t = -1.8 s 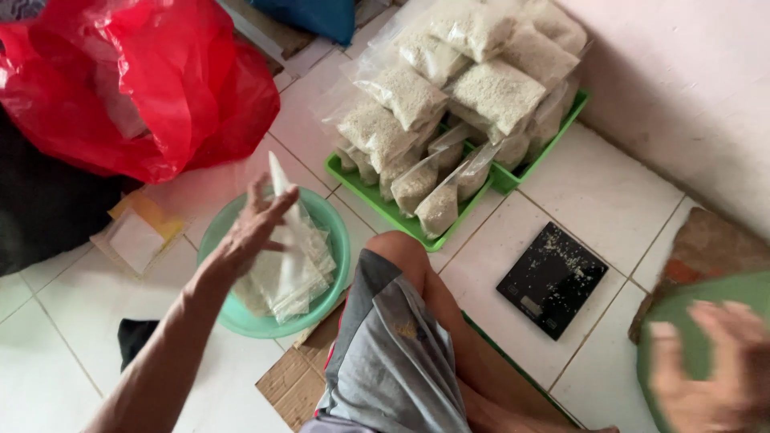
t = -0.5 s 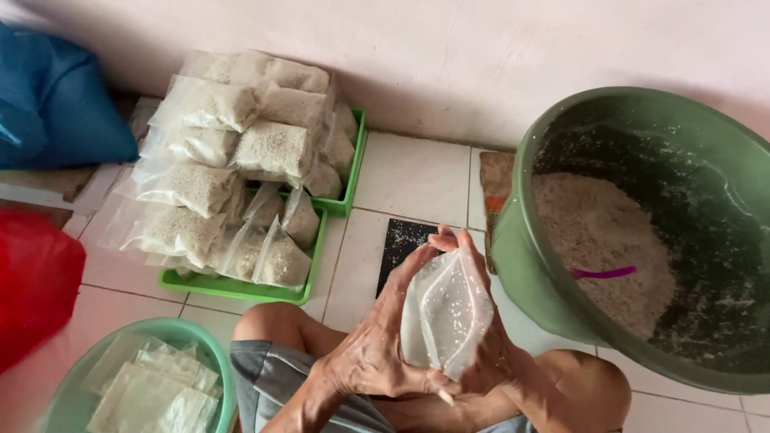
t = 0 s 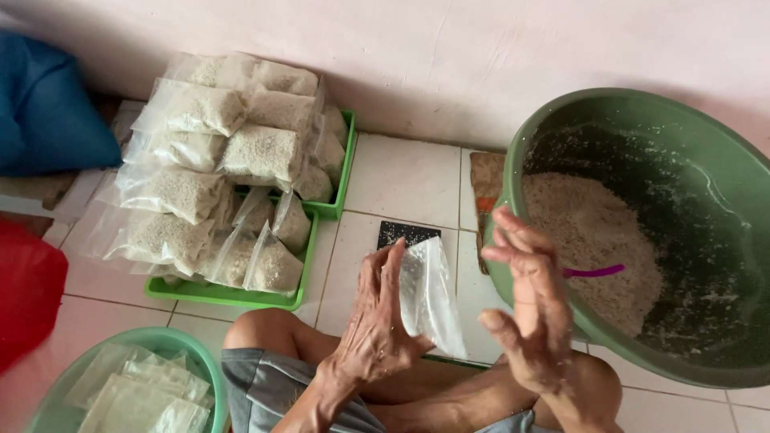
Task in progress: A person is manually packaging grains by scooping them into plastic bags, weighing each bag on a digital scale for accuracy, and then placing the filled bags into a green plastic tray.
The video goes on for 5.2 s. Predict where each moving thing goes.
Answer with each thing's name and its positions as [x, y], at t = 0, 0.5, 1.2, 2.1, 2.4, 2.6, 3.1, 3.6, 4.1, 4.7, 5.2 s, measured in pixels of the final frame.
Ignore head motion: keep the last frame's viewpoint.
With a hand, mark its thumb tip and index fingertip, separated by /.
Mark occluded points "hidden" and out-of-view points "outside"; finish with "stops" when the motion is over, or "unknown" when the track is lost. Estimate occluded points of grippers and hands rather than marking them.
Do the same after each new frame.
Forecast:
clear plastic zip bag: [430, 295] [418, 273] [457, 266] [666, 180] [616, 166] [609, 164] [644, 169] [644, 178] [645, 193] [637, 209] [629, 203]
purple plastic spoon: [590, 272] [590, 272] [590, 272] [590, 272] [558, 276] [560, 274] [658, 243] [666, 239] [675, 235] [708, 201] [655, 185]
left hand: [431, 336]/[404, 242] [435, 307]/[391, 238] [487, 314]/[429, 232] [663, 240]/[641, 148] [651, 231]/[605, 135] [644, 204]/[589, 136] [638, 227]/[633, 130] [642, 220]/[635, 137] [625, 234]/[636, 151] [618, 246]/[634, 171] [639, 233]/[621, 171]
right hand: [478, 322]/[480, 258] [444, 289]/[455, 278] [464, 270]/[470, 265] [744, 198]/[745, 194] [570, 286]/[572, 268] [584, 283]/[579, 275] [697, 258]/[692, 261] [594, 248]/[593, 247] [715, 243]/[704, 246] [761, 199]/[746, 207] [693, 207]/[687, 186]

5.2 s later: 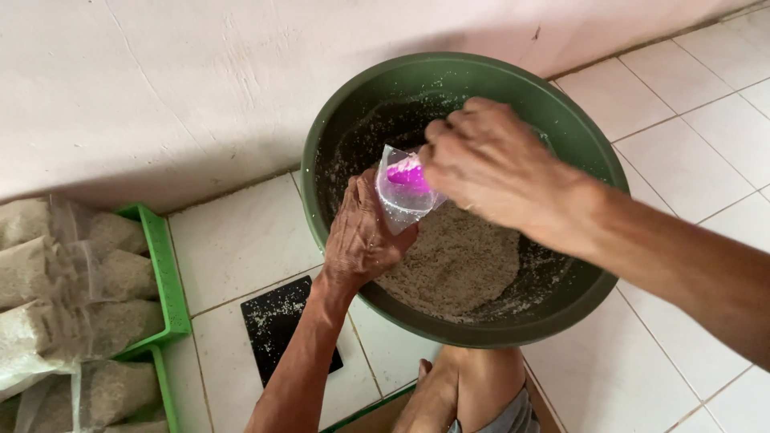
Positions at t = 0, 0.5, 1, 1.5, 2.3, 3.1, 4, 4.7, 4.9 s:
clear plastic zip bag: [407, 195] [406, 191] [399, 191] [398, 188] [413, 197] [412, 197] [384, 184] [396, 193] [401, 195]
purple plastic spoon: [410, 174] [492, 143] [497, 217] [492, 197] [476, 139] [448, 148] hidden [479, 178] [478, 135]
left hand: [427, 222]/[386, 165] [424, 226]/[384, 168] [423, 221]/[377, 160] [421, 224]/[374, 162] [421, 238]/[384, 171] [423, 227]/[389, 177] [408, 208]/[359, 166] [407, 222]/[367, 176] [409, 221]/[371, 179]
right hand: [460, 170]/[443, 153] [539, 138]/[543, 146] [507, 196]/[513, 204] [465, 227]/[475, 234] [524, 118]/[530, 120] [499, 129]/[512, 148] [402, 254]/[407, 236] [520, 164]/[514, 167] [535, 118]/[539, 125]

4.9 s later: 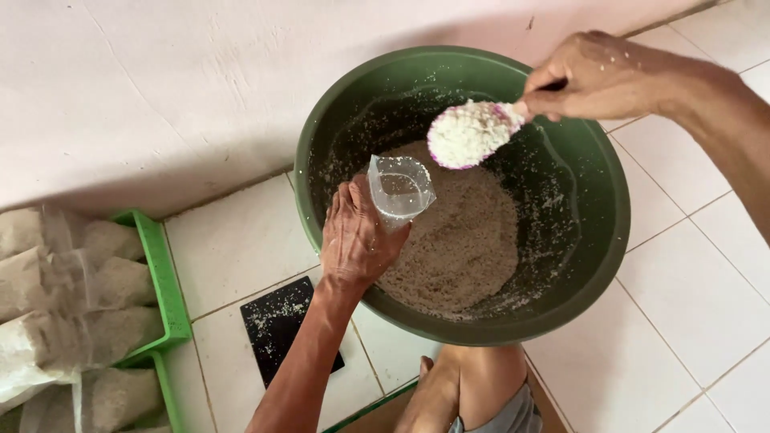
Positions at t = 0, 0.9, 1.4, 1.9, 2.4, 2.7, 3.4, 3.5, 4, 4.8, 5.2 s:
clear plastic zip bag: [401, 192] [400, 190] [389, 182] [388, 182] [399, 186] [402, 190] [398, 194] [398, 190] stops
purple plastic spoon: [476, 130] [458, 132] [450, 241] [444, 255] [470, 212] [477, 144] [408, 157] [444, 129] [436, 213] [426, 231] [426, 231]
right hand: [533, 112]/[538, 118] [514, 118]/[525, 131] [465, 223]/[476, 224] [440, 262]/[447, 250] [494, 198]/[500, 207] [526, 121]/[527, 122] [466, 153]/[470, 153] [490, 123]/[511, 127] [453, 203]/[456, 210] [425, 210]/[431, 203] [420, 207]/[414, 198]

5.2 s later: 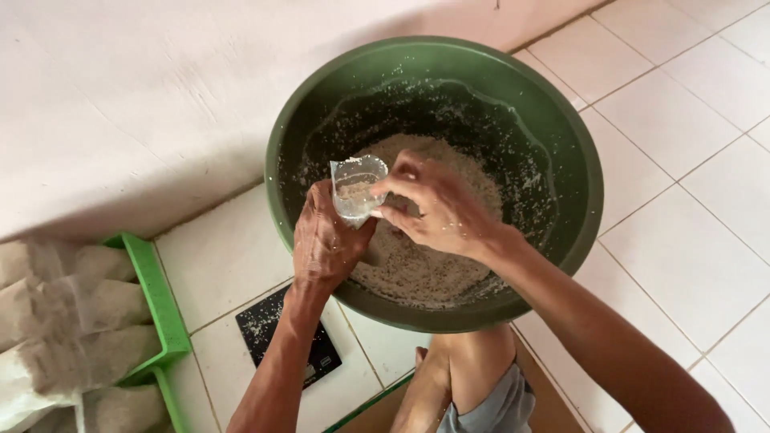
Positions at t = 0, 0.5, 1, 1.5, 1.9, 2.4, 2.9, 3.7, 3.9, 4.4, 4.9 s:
clear plastic zip bag: [359, 191] [353, 198] [394, 189] [411, 172] [411, 180] [425, 214] [447, 252] [454, 244] [451, 246] [448, 257] [451, 248]
left hand: [378, 219]/[340, 187] [388, 213]/[344, 177] [431, 232]/[384, 197] [450, 235]/[396, 203] [454, 226]/[401, 191] [391, 219]/[362, 197] [405, 230]/[391, 211] [423, 248]/[419, 214] [424, 240]/[413, 209] [426, 219]/[412, 210] [425, 234]/[412, 244]
right hand: [387, 206]/[379, 197] [371, 202]/[375, 202] [411, 171]/[399, 175] [433, 148]/[437, 159] [432, 167]/[430, 168] [448, 199]/[456, 213] [470, 245]/[445, 246] [471, 233]/[474, 240] [468, 227]/[473, 234] [464, 235]/[476, 243] [479, 231]/[482, 236]

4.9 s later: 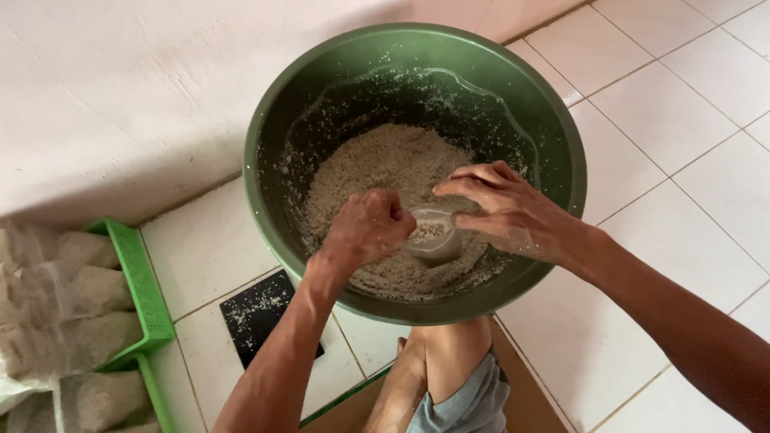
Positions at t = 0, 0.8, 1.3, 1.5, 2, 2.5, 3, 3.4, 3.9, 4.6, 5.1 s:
clear plastic zip bag: [431, 235] [422, 208] [432, 213] [428, 223] [444, 211] [440, 195] [435, 180] [374, 214] [202, 317] [201, 348] [211, 335]
left hand: [406, 220]/[393, 231] [415, 207]/[417, 223] [416, 225]/[383, 174] [405, 225]/[387, 189] [398, 211]/[370, 169] [435, 227]/[413, 186] [389, 202]/[368, 170] [297, 211]/[324, 222] [76, 368]/[129, 337] [151, 358]/[171, 363] [175, 353]/[169, 341]
right hand: [458, 219]/[460, 223] [429, 213]/[435, 215] [439, 210]/[445, 209] [442, 214]/[447, 215] [459, 208]/[462, 210] [450, 191]/[456, 195] [459, 161]/[454, 167] [411, 187]/[407, 189] [235, 295]/[224, 296] [213, 332]/[207, 343] [224, 333]/[197, 310]

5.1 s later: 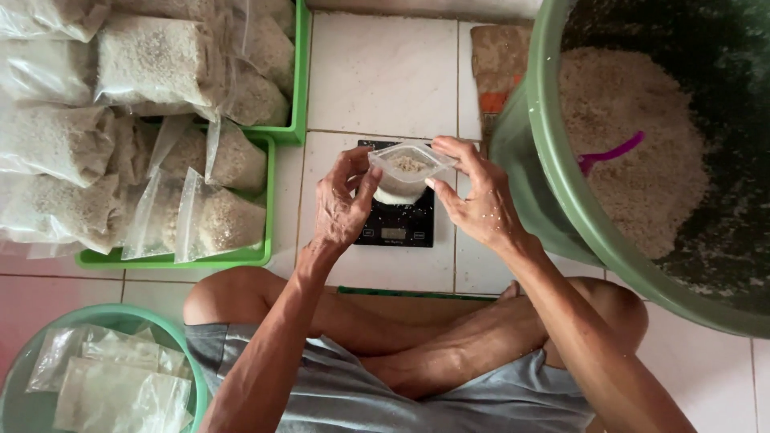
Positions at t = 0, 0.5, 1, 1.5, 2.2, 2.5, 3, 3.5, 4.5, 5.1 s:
clear plastic zip bag: [404, 173] [407, 176] [407, 176] [407, 176] [407, 176] [407, 176] [407, 176] [417, 174] [555, 201] [600, 292]
left hand: [381, 169]/[374, 153] [304, 187]/[298, 177] [292, 212]/[277, 207] [291, 213]/[279, 210] [292, 215]/[282, 211] [293, 215]/[287, 213] [310, 216]/[315, 221] [380, 179]/[369, 157] [524, 198]/[523, 147] [594, 374]/[567, 252]
right hand: [434, 180]/[435, 139] [465, 208]/[473, 194] [478, 222]/[475, 221] [474, 217]/[476, 230] [472, 215]/[473, 229] [477, 218]/[473, 217] [471, 217]/[463, 212] [461, 172]/[459, 154] outside/[757, 191] outside

